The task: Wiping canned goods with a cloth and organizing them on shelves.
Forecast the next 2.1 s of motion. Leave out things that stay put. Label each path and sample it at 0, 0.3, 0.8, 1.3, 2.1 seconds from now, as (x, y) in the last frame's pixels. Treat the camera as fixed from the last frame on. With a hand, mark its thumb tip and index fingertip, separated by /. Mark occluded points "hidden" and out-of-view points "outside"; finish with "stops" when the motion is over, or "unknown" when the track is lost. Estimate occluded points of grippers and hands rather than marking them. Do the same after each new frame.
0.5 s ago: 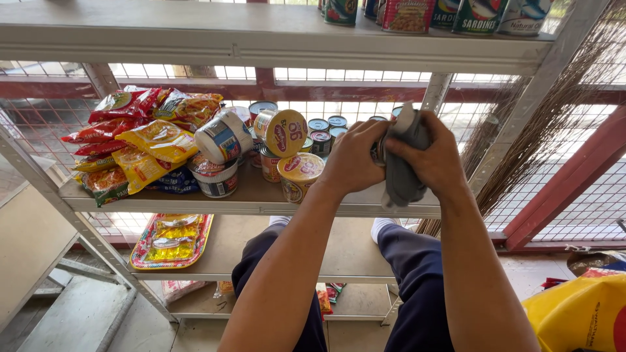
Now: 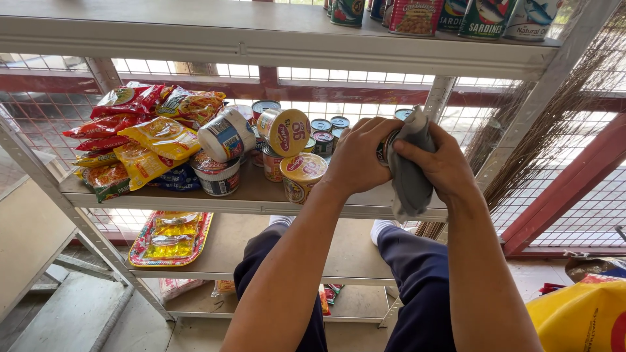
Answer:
small metal food can: (386, 148) (384, 145) (385, 144) (387, 138) (386, 129)
gray cleaning cloth: (412, 164) (411, 163) (405, 165) (406, 160) (402, 153)
left hand: (394, 165)/(407, 124) (387, 163)/(404, 119) (398, 157)/(403, 119) (403, 154)/(396, 116) (402, 142)/(388, 109)
right hand: (390, 144)/(404, 132) (391, 141)/(406, 133) (390, 137)/(396, 137) (395, 136)/(402, 135) (411, 111)/(415, 125)

